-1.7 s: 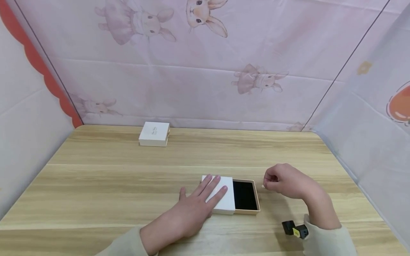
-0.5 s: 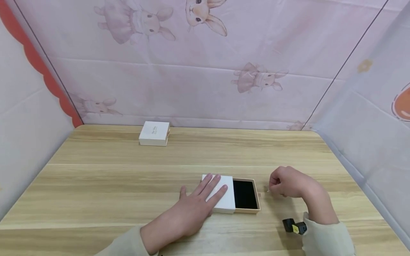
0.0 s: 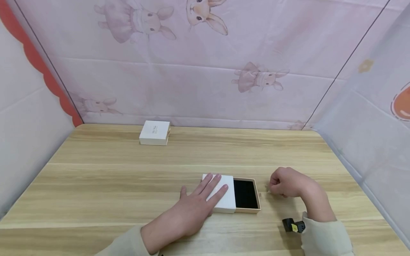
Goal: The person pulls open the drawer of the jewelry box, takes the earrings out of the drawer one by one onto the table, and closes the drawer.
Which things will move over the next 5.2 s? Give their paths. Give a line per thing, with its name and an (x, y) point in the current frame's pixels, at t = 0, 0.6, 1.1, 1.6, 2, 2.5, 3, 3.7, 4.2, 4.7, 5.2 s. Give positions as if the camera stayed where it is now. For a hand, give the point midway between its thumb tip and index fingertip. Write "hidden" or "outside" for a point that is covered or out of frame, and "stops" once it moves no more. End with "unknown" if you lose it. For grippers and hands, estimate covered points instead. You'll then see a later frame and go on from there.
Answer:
right hand: (272, 191) (270, 192) (268, 190) (260, 196) (260, 197) (259, 197) (257, 197) (255, 197) stops

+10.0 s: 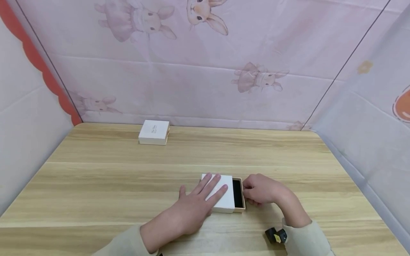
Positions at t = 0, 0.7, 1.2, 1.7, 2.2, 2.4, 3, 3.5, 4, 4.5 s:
right hand: (244, 196) (244, 196) (242, 196) (238, 195) (236, 194) (236, 194) (232, 194) (233, 195) (233, 184) (205, 157)

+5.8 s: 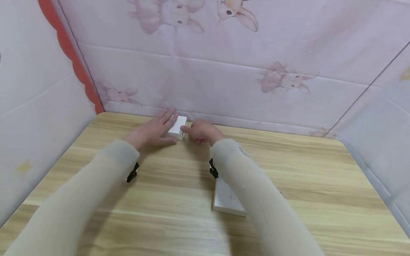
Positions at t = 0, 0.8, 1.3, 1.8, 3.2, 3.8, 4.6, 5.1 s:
white jewelry box with sliding drawer: (174, 127) (180, 130) (184, 132) (195, 136) (218, 146) (224, 151) (233, 154) (237, 157)
left hand: (175, 127) (181, 129) (186, 131) (196, 135) (219, 147) (227, 152) (231, 156) (236, 159)
right hand: (185, 134) (186, 138) (191, 141) (200, 146) (223, 158) (232, 162) (242, 167) (247, 169)

